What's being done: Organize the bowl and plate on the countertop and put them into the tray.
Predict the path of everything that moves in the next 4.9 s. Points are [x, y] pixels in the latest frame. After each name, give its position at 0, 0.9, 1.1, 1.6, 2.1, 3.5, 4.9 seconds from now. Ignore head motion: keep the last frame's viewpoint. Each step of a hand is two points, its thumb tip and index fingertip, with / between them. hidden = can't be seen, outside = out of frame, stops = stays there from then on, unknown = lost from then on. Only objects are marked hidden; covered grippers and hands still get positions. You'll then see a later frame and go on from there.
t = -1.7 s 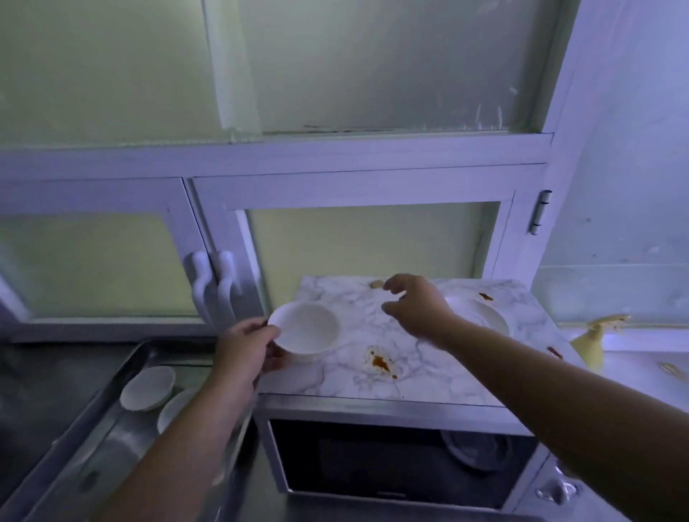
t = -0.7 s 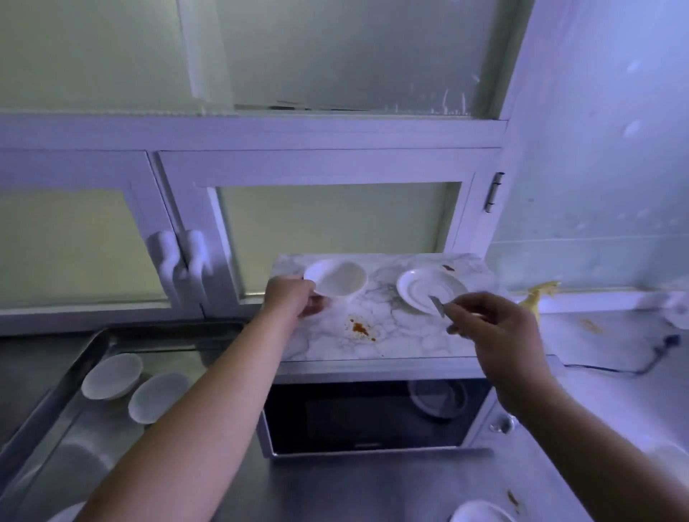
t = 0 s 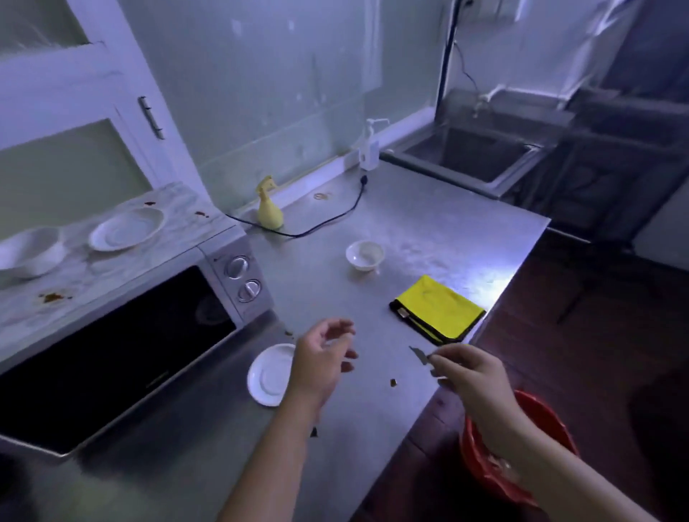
small brown scrap: [420, 354] [551, 460] hidden hidden hidden hidden hidden
small white bowl: [365, 256] [365, 256] [365, 256] [365, 256] [365, 256] [321, 335] outside
left hand: [347, 339]/[354, 329] [506, 490]/[510, 483] [492, 485]/[497, 476] [490, 423]/[495, 412] [393, 339]/[398, 330] [299, 400]/[293, 392] outside
right hand: [430, 362]/[428, 361] [553, 467]/[552, 465] [546, 455]/[542, 449] [525, 403]/[520, 394] [455, 312]/[447, 307] [345, 335]/[337, 334] outside

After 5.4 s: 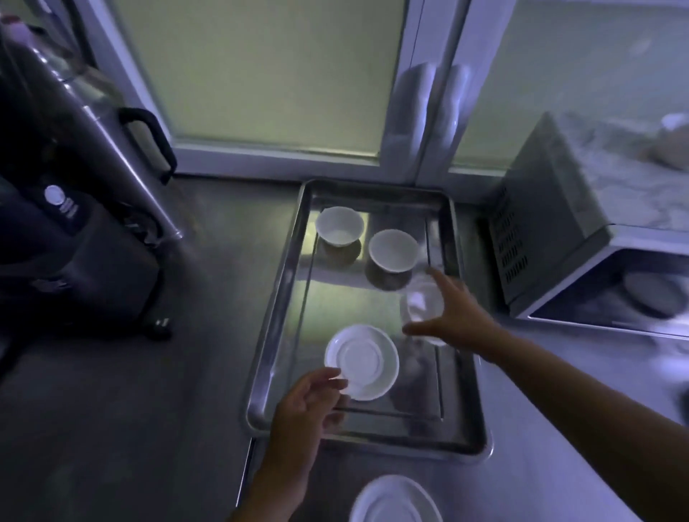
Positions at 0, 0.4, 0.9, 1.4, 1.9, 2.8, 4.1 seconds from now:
small white bowl: [424, 309] [389, 252] [412, 281] [471, 341] [548, 445] outside [411, 367]
small white bowl: [394, 251] [391, 262] [402, 286] [455, 335] [546, 446] outside hidden
small white bowl: [340, 226] [340, 226] [339, 225] [359, 273] [513, 430] outside hidden
small white plate: [362, 362] [362, 362] [362, 362] [362, 362] [362, 362] [362, 362] [333, 378]
left hand: [334, 395]/[340, 379] [313, 345]/[321, 332] [337, 235]/[322, 236] [343, 278]/[339, 275] [525, 454]/[499, 391] outside/[535, 472] [355, 414]/[355, 339]
right hand: [400, 333]/[421, 268] [369, 269]/[386, 229] [384, 295]/[410, 253] [440, 348]/[476, 300] [560, 499]/[560, 379] outside/[571, 469] [385, 386]/[415, 331]

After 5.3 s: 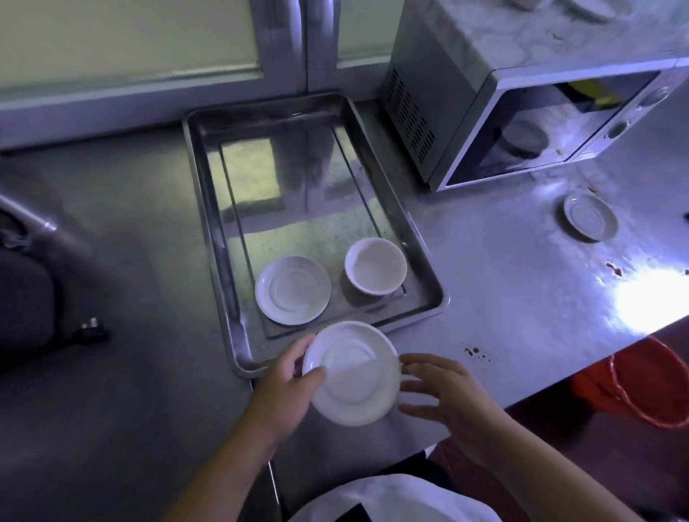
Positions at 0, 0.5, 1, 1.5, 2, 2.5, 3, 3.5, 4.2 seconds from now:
small white bowl: [376, 266] [376, 266] [376, 266] [392, 267] [377, 265] stops
small white plate: [351, 372] [290, 287] [300, 291] stops
small white plate: [590, 215] [590, 215] [590, 215] [590, 215] [590, 215] [590, 215] [608, 214] outside outside
left hand: [328, 369]/[330, 338] [299, 274]/[270, 243] [333, 311]/[303, 255] [427, 259]/[418, 240] [621, 344]/[622, 339] [602, 236]/[592, 237] [592, 216]/[588, 206] [680, 225]/[680, 210] [687, 107]/outside
right hand: [409, 370]/[395, 364] [325, 290]/[318, 294] [464, 346]/[449, 339] [606, 352]/[591, 345] outside outside outside outside outside

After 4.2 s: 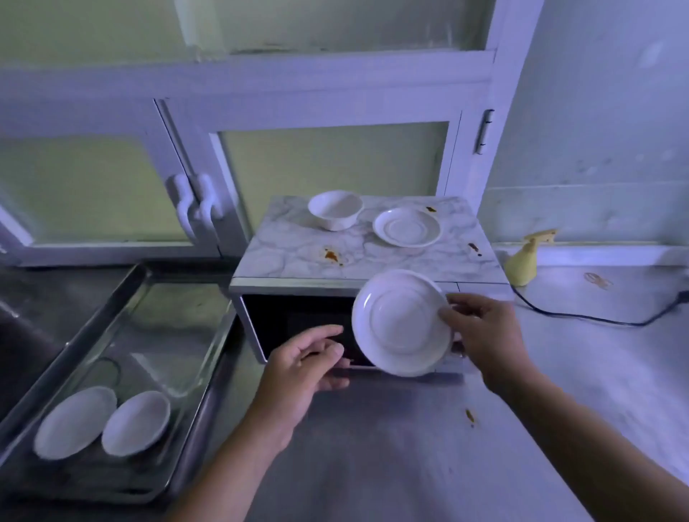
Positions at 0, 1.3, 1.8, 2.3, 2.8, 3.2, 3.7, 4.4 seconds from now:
small white bowl: [336, 209] [326, 215] outside outside outside outside outside [142, 422]
small white plate: [403, 322] [411, 242] [317, 446] [141, 470] [63, 421] [68, 419] [72, 414] [72, 414]
small white plate: [407, 227] [401, 244] [313, 454] [125, 478] [48, 427] [52, 424] hidden hidden
left hand: [337, 350]/[343, 332] [296, 222]/[297, 216] outside outside outside outside outside [150, 447]/[168, 380]
right hand: [440, 312]/[435, 303] [437, 258]/[441, 246] [345, 477]/[347, 460] [154, 487]/[160, 474] [53, 446]/[72, 433] [68, 436]/[65, 438] [89, 461]/[80, 457] [196, 501]/[183, 495]

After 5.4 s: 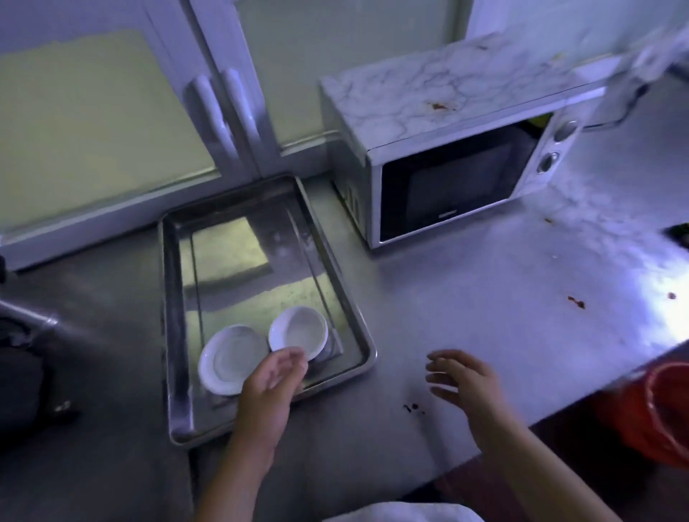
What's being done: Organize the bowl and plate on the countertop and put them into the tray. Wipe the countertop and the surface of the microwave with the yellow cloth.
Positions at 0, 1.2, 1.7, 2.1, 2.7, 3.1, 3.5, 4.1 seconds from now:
yellow cloth with black trim: [679, 236] [679, 236] [671, 263] [655, 276] outside outside [629, 276] [628, 316]
left hand: [307, 361]/[305, 353] outside outside outside outside outside [574, 333]/[549, 329] [501, 305]/[465, 306]
right hand: [439, 364]/[428, 363] outside outside outside outside outside outside [618, 299]/[649, 270]

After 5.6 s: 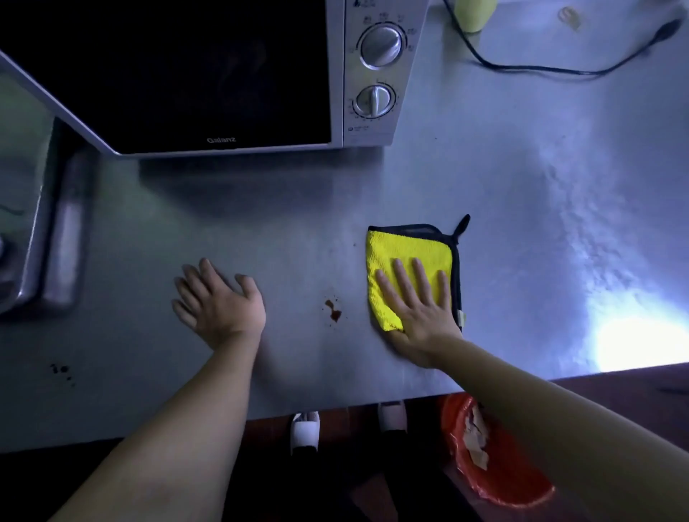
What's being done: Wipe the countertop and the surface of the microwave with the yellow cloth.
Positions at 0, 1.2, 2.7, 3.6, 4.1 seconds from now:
yellow cloth with black trim: [413, 278] [479, 307] [355, 299] [376, 405] [400, 276]
left hand: [239, 281]/[202, 266] [242, 282]/[204, 265] [243, 280]/[205, 263] [282, 407]/[287, 366] [209, 454]/[196, 425]
right hand: [387, 328]/[382, 272] [426, 316]/[438, 283] [295, 282]/[345, 266] [452, 365]/[392, 373] [354, 306]/[362, 263]

